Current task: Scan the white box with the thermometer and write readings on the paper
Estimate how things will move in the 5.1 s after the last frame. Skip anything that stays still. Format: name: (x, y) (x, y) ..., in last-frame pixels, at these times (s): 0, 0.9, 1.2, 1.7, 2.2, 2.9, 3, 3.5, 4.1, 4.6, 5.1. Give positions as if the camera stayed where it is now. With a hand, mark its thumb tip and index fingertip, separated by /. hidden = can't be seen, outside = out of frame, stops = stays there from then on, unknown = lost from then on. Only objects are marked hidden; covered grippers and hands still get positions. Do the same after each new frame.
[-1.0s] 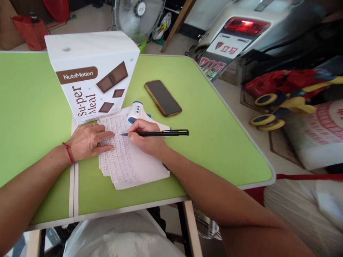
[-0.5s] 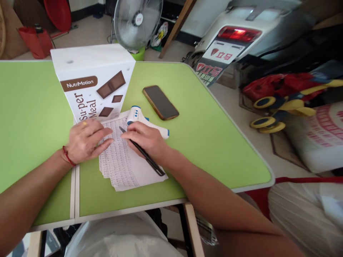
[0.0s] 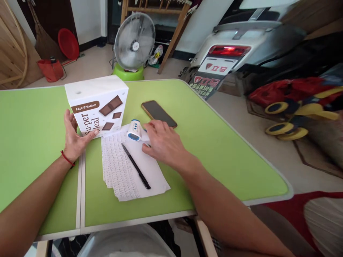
black pen: (136, 166) (136, 166) (136, 166) (136, 166) (136, 166) (136, 166) (136, 166) (136, 166) (139, 168) (163, 153) (153, 150)
white NutriMotion box: (102, 107) (106, 113) (106, 114) (109, 114) (109, 115) (97, 104) (93, 103) (99, 107) stops
white and blue infrared thermometer: (138, 132) (130, 144) (129, 147) (129, 147) (129, 147) (138, 135) (138, 131) (140, 131) (143, 131) stops
right hand: (145, 141)/(141, 129) (120, 154)/(121, 152) (119, 157)/(120, 156) (120, 157)/(123, 159) (120, 156)/(120, 158) (130, 146)/(131, 144) (132, 142)/(132, 138) (140, 137)/(143, 132) (131, 151)/(125, 146) (138, 138)/(131, 142) (129, 147)/(127, 147)

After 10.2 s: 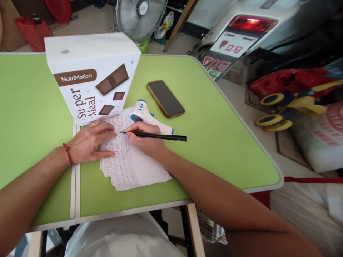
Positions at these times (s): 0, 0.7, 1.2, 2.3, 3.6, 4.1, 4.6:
black pen: (155, 136) (156, 135) (156, 136) (145, 152) stops
white NutriMotion box: (93, 77) (93, 77) (93, 77) (90, 84) (103, 95) (102, 95) (87, 79)
white and blue infrared thermometer: (146, 116) (146, 116) (146, 116) (139, 116) (128, 140) (127, 140) (138, 117)
left hand: (116, 155)/(117, 137) (116, 155)/(117, 137) (116, 156)/(117, 137) (91, 116)/(74, 96) (97, 121)/(87, 106) (98, 120)/(88, 106) (90, 114)/(74, 95)
right hand: (128, 134)/(126, 135) (129, 134)/(127, 135) (129, 134)/(128, 136) (138, 124)/(141, 118) (114, 149)/(117, 148) (112, 149)/(116, 149) (134, 129)/(134, 122)

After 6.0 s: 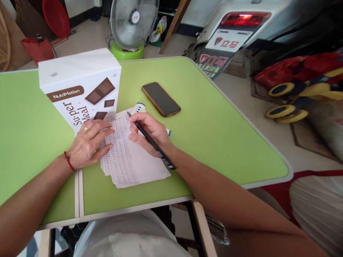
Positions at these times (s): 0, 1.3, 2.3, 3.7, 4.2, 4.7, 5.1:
left hand: (112, 145)/(115, 133) (117, 155)/(117, 138) stops
right hand: (129, 134)/(127, 124) (126, 133)/(124, 133) stops

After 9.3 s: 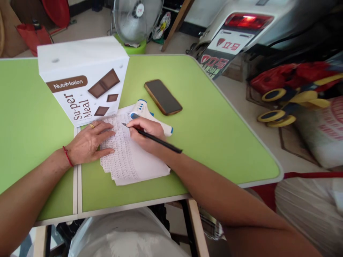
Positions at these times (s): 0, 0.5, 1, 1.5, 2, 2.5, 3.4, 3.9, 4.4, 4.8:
black pen: (153, 138) (134, 147) stops
white NutriMotion box: (84, 81) (84, 81) (85, 87) (97, 98) (97, 97) (98, 97) (99, 97) (99, 97) (98, 97) (94, 92)
white and blue infrared thermometer: (146, 114) (146, 114) (139, 108) (129, 135) (126, 135) (125, 137) (126, 136) (126, 136) (125, 136) (127, 132)
left hand: (114, 151)/(115, 136) (88, 115)/(36, 78) (88, 115)/(74, 100) (93, 122)/(83, 109) (95, 122)/(85, 110) (95, 122)/(85, 109) (96, 122)/(85, 109) (96, 121)/(85, 109) (96, 122)/(85, 109) (93, 120)/(80, 106)
right hand: (131, 128)/(127, 129) (138, 125)/(127, 118) (137, 121)/(140, 110) (119, 150)/(121, 144) (116, 150)/(118, 146) (114, 150)/(117, 149) (116, 149)/(119, 152) (115, 150)/(118, 152) (115, 149)/(117, 150) (121, 145)/(122, 142)

